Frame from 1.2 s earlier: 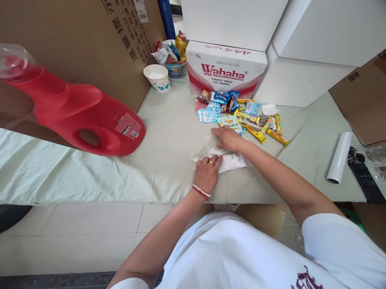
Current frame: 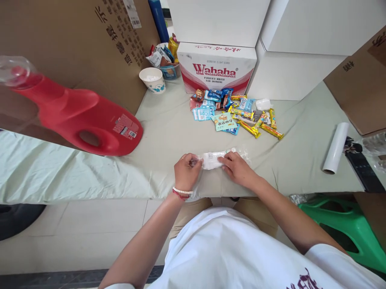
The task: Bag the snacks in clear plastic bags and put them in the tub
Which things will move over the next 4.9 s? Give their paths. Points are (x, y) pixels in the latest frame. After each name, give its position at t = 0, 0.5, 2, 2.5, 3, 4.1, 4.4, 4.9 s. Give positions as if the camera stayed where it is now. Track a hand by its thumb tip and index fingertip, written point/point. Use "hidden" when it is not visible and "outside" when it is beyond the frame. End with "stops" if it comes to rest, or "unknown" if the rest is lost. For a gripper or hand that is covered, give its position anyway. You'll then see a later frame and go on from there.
white snack packet: (215, 161) (228, 157) hidden hidden hidden hidden hidden hidden
clear plastic wrapping bag: (217, 161) (229, 157) hidden hidden hidden hidden hidden hidden
white paper cup with teal print: (153, 80) (153, 80) (153, 80) (153, 80) (153, 80) (153, 80) (155, 82) (250, 128)
thin clear plastic bag: hidden hidden (246, 121) (246, 121) (246, 121) (260, 155) (262, 157) (263, 158)
left hand: (201, 160)/(201, 162) (219, 155)/(216, 151) (192, 172)/(192, 167) unknown
right hand: (224, 167)/(217, 160) (241, 153)/(241, 149) unknown

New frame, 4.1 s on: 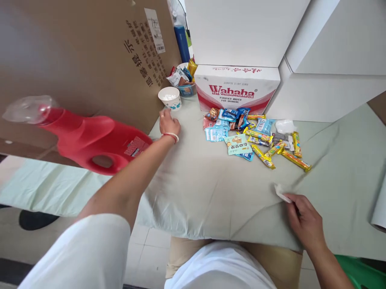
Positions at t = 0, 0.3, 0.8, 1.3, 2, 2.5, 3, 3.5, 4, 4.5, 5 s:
white paper cup with teal print: (171, 99) (171, 102) (268, 165) (307, 114) (293, 113) (355, 150) (385, 104) (372, 107) stops
clear plastic tub: (187, 88) (187, 88) (187, 88) (187, 88) (187, 88) (187, 88) (187, 88) (187, 88) (187, 86) (185, 95) (208, 153)
bunch of assorted snack packets: (183, 75) (183, 75) (183, 75) (183, 75) (183, 75) (183, 75) (183, 75) (183, 75) (183, 76) (182, 86) (197, 146)
thin clear plastic bag: (281, 193) (284, 195) (286, 198) (287, 201) (281, 197) (248, 194) (241, 194) (263, 199) (284, 191) (285, 189) (284, 188)
left hand: (175, 119)/(173, 112) (180, 103)/(177, 104) (255, 179)/(261, 177) (261, 201)/(269, 186) (283, 214)/(284, 212) (245, 209)/(253, 203) (231, 206)/(246, 201) (264, 197)/(262, 194) (194, 90)/(192, 87) (188, 105)/(187, 101) (191, 171)/(190, 168)
right hand: (288, 204)/(281, 195) (289, 205)/(284, 196) (297, 191)/(287, 166) (300, 124)/(322, 107) (293, 114)/(316, 93) outside/(361, 147) outside/(373, 110) (266, 207)/(261, 188) (283, 192)/(279, 186) (285, 191)/(281, 185) (286, 190)/(282, 184)

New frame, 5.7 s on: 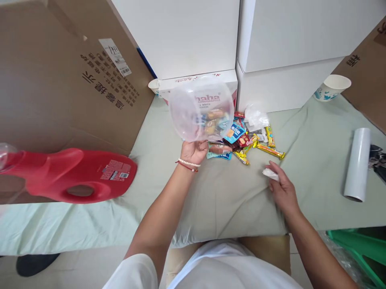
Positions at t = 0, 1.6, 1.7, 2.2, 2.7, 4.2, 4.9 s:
clear plastic tub: (201, 109) (341, 105) stops
thin clear plastic bag: (271, 174) hidden (279, 146) (225, 202) (221, 210) (219, 209) (223, 198)
left hand: (200, 129)/(198, 133) (205, 213)/(207, 211) (210, 212)/(212, 210) (222, 204)/(226, 207) (218, 208)/(218, 210) (214, 205)/(215, 206) (211, 211)/(215, 207)

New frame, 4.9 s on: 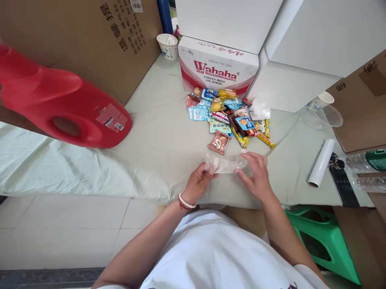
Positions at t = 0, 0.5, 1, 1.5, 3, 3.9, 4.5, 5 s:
thin clear plastic bag: (225, 165) (220, 170) (231, 171) (231, 179) (228, 174) (231, 172) (239, 168) (238, 165)
left hand: (215, 171)/(215, 171) (206, 166)/(204, 168) (227, 175)/(222, 176) (220, 167)/(213, 169) (221, 173)/(218, 178) (229, 172)/(229, 176) (234, 168)/(230, 171) (240, 161)/(234, 159)
right hand: (239, 169)/(240, 162) (236, 175)/(235, 178) (243, 166)/(242, 169) unknown

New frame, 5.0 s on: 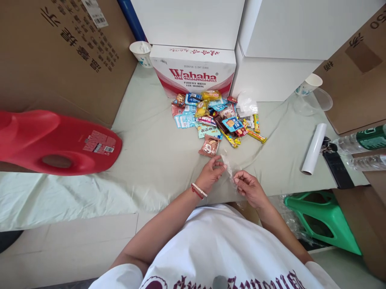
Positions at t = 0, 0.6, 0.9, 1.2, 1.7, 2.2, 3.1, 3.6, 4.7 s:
thin clear plastic bag: (229, 169) (231, 170) (241, 173) (233, 178) (228, 173) (222, 158) (221, 161) (212, 171) (222, 177)
left hand: (229, 165)/(224, 162) (218, 161)/(213, 154) (225, 167)/(225, 161) (215, 157)/(212, 158) (204, 158)/(195, 165) (202, 162)/(202, 166) (211, 164)/(210, 167) (186, 159)/(182, 163) (197, 173)/(203, 164)
right hand: (235, 179)/(235, 181) (243, 176)/(244, 178) (250, 173)/(250, 175) (247, 172)/(247, 176) (243, 172)/(242, 170) (231, 162)/(229, 159) (212, 167)/(213, 170) (237, 168)/(238, 169) (248, 169)/(250, 171)

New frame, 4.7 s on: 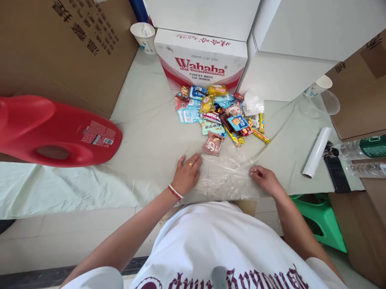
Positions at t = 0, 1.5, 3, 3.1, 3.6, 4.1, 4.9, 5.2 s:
thin clear plastic bag: (224, 176) (226, 173) (227, 166) (227, 166) (226, 164) (221, 172) (225, 173) (228, 170)
dark brown snack bar: (227, 123) (223, 170) (227, 172) (227, 172) (228, 169) (223, 172) (230, 171) (233, 172)
left hand: (199, 170)/(206, 161) (208, 192)/(203, 171) (178, 161)/(177, 157) (183, 171)/(188, 164) (218, 168)/(222, 161) (218, 164)/(207, 153) (226, 172)/(230, 170) (235, 163)/(229, 152)
right hand: (251, 169)/(252, 171) (227, 177)/(225, 163) (248, 151)/(246, 145) (238, 149)/(235, 139) (229, 150)/(226, 150) (228, 181)/(221, 172) (233, 157)/(231, 158) (235, 152)/(233, 153)

